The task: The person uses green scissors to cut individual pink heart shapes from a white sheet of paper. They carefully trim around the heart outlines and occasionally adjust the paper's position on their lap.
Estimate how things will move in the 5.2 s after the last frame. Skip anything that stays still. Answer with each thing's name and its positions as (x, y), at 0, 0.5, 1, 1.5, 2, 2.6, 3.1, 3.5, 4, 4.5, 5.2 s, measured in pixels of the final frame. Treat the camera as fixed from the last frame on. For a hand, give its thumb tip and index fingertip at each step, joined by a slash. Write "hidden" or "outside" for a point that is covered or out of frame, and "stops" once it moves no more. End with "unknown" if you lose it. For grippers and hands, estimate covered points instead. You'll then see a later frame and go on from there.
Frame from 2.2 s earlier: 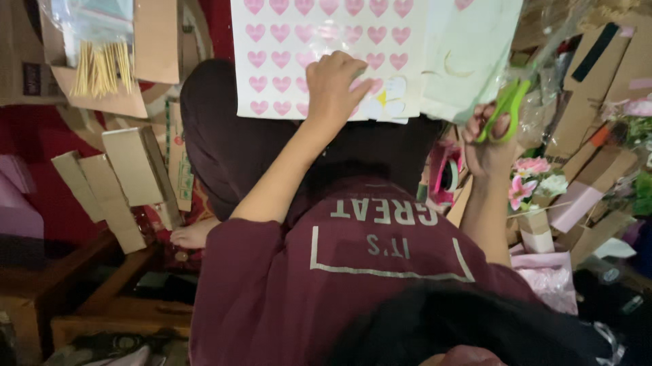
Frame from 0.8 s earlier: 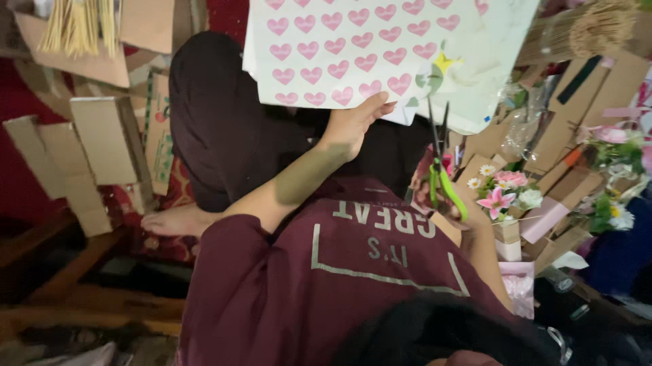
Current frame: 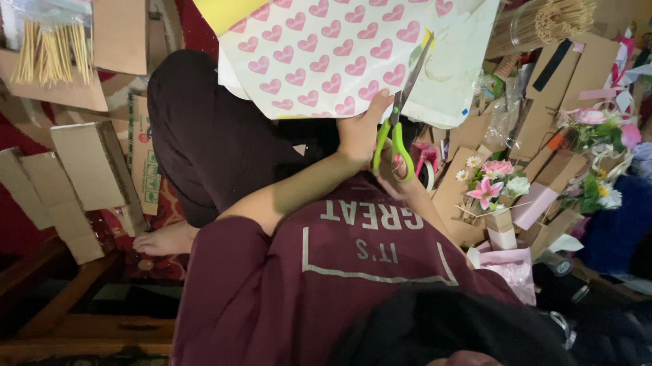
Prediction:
green-handled scissors: (395, 119) (397, 115) (403, 129) (422, 137) (424, 140) (493, 139) (488, 138) (484, 136) (482, 132) (481, 131) (494, 98)
left hand: (387, 94)/(374, 79) (388, 90)/(384, 87) (375, 79)/(381, 83) (434, 111)/(440, 97) (428, 113)/(428, 114) (425, 75)/(428, 80) (434, 74)/(423, 85) (439, 69)/(434, 77) (412, 87)/(411, 91) (388, 92)/(390, 106) (378, 113)/(366, 117)
right hand: (401, 158)/(372, 146) (410, 158)/(378, 147) (420, 168)/(383, 160) (448, 176)/(400, 167) (432, 177)/(401, 170) (490, 188)/(458, 163) (496, 178)/(453, 163) (484, 177)/(448, 162) (482, 175)/(447, 161) (481, 174)/(446, 158) (461, 127)/(468, 126)

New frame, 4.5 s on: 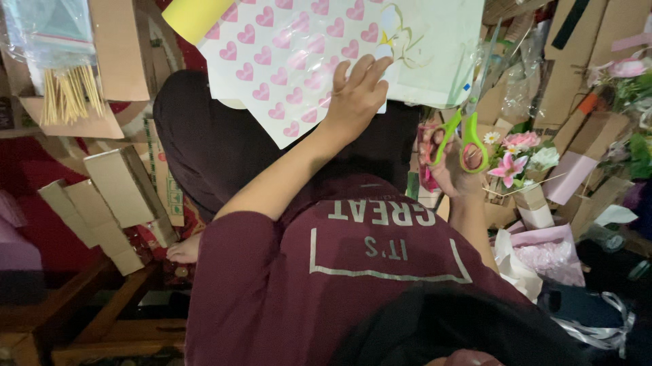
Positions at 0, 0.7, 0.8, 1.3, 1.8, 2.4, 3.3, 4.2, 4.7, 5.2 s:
green-handled scissors: (469, 109) (487, 70) (493, 59) (426, 29) (447, 8) outside (383, 43) (417, 23) (365, 3) (344, 53)
white sheet with pink hearts and yellow backing: (291, 56) (291, 56) (291, 56) (285, 47) (214, 36) (157, 50) (126, 53) (132, 57) (201, 67) (205, 83)
left hand: (370, 82)/(373, 96) (360, 105)/(350, 111) (359, 107)/(353, 114) (319, 119)/(334, 117) (227, 50)/(249, 41) (167, 42)/(175, 38) (146, 47)/(161, 55) (146, 56)/(158, 40) (208, 108)/(193, 87) (209, 141)/(186, 128)
right hand: (473, 155)/(437, 142) (455, 106)/(464, 103) (462, 91)/(473, 95) (429, 63)/(438, 61) (430, 44)/(434, 54) (382, 31)/(382, 32) (401, 72)/(403, 69) (406, 57)/(413, 58) (365, 36)/(364, 39) (342, 86)/(326, 85)

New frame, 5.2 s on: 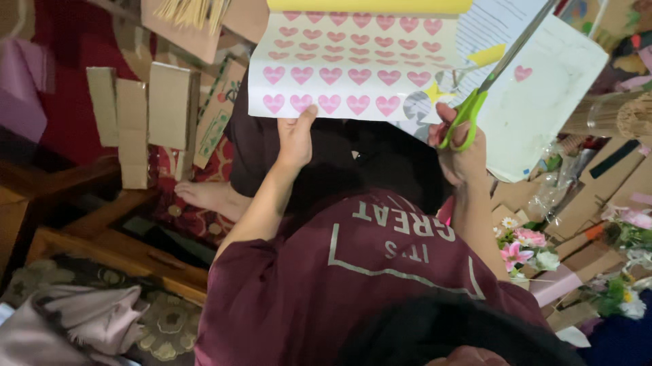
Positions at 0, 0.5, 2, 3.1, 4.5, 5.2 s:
green-handled scissors: (479, 94) (442, 68) (420, 161) (472, 45) (417, 161) (388, 172)
white sheet with pink hearts and yellow backing: (354, 56) (339, 65) (327, 63) (315, 65) (316, 68) (323, 68)
left hand: (316, 105)/(304, 84) (339, 109)/(333, 94) (343, 105)/(330, 98) (267, 104)/(278, 81) (338, 114)/(335, 115) (329, 122)/(329, 119)
right hand: (463, 119)/(441, 111) (406, 98)/(409, 91) (424, 201)/(400, 184) (431, 84)/(448, 65) (410, 199)/(399, 182) (404, 201)/(385, 199)

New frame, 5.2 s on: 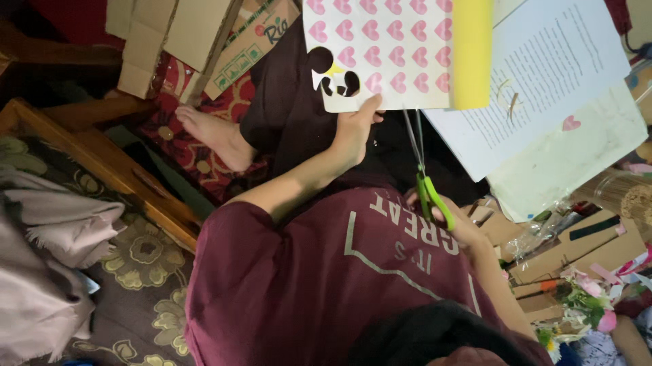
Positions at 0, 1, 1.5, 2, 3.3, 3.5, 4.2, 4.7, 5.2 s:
green-handled scissors: (422, 175) (402, 144) (402, 142) (400, 142) (395, 134) (395, 131) (399, 124) stops
white sheet with pink hearts and yellow backing: (395, 43) (403, 51) (402, 53) (403, 52) (399, 53) (398, 57) (396, 58) (389, 56) (391, 60)
left hand: (377, 102)/(377, 99) (394, 104)/(387, 100) (395, 106)/(386, 98) (394, 106)/(386, 99) (390, 118)/(383, 111) (390, 125)/(385, 118) (389, 134)/(385, 129) (385, 137)/(380, 133) (387, 142)/(383, 137)
right hand: (431, 209)/(406, 199) (406, 171)/(386, 174) (401, 168)/(386, 180) (398, 170)/(387, 182) (389, 162)/(384, 177) (395, 157)/(386, 172) (402, 150)/(393, 163) stops

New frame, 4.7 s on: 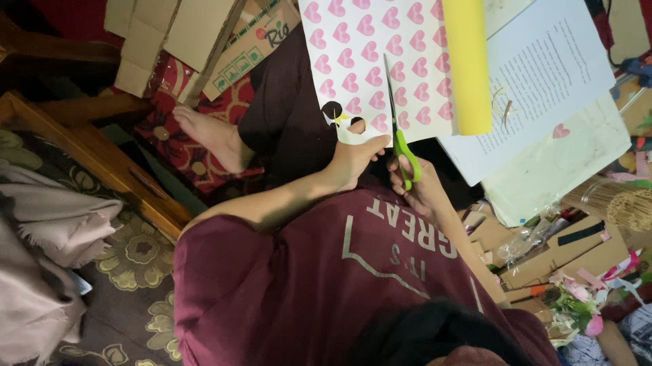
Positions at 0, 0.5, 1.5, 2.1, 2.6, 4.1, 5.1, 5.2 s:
green-handled scissors: (396, 127) (399, 123) (409, 126) (421, 138) (418, 140) (412, 121) (403, 112) (403, 111)
white sheet with pink hearts and yellow backing: (393, 61) (394, 64) (401, 65) (401, 61) (400, 71) (401, 75) stops
left hand: (387, 140)/(382, 136) (389, 144)/(385, 139) (367, 176)/(369, 153) (358, 63)/(359, 35) (360, 76)/(355, 65) (353, 73)/(353, 77) (350, 81)/(348, 86) (350, 81)/(348, 86)
right hand: (399, 155)/(392, 168) (399, 153)/(394, 165) (407, 151)/(407, 165) (423, 173)/(414, 174) (415, 156)/(413, 159) (407, 140)/(400, 134) (404, 140)/(400, 142) (406, 143)/(400, 142)

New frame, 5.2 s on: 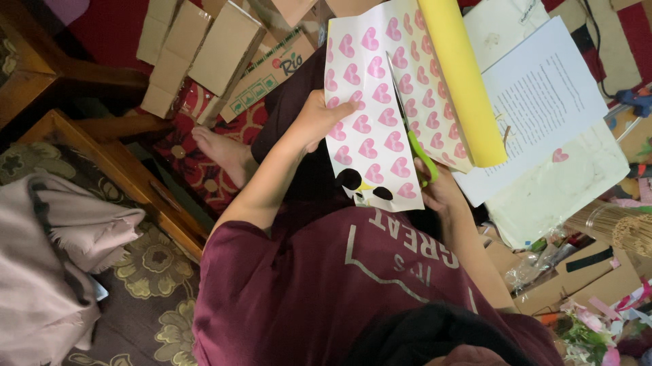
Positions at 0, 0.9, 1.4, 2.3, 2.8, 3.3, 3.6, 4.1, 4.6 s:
green-handled scissors: (409, 130) (407, 124) (409, 113) (407, 115) (412, 131) (408, 117) (404, 105) (401, 101) (397, 93)
right hand: (412, 159)/(405, 159) (404, 144)/(410, 159) (418, 139)/(416, 151) (409, 132)/(385, 141) (407, 130)/(388, 135) (399, 120)/(382, 126) (399, 120)/(383, 125) (398, 123)/(385, 127) (393, 118)/(379, 120)

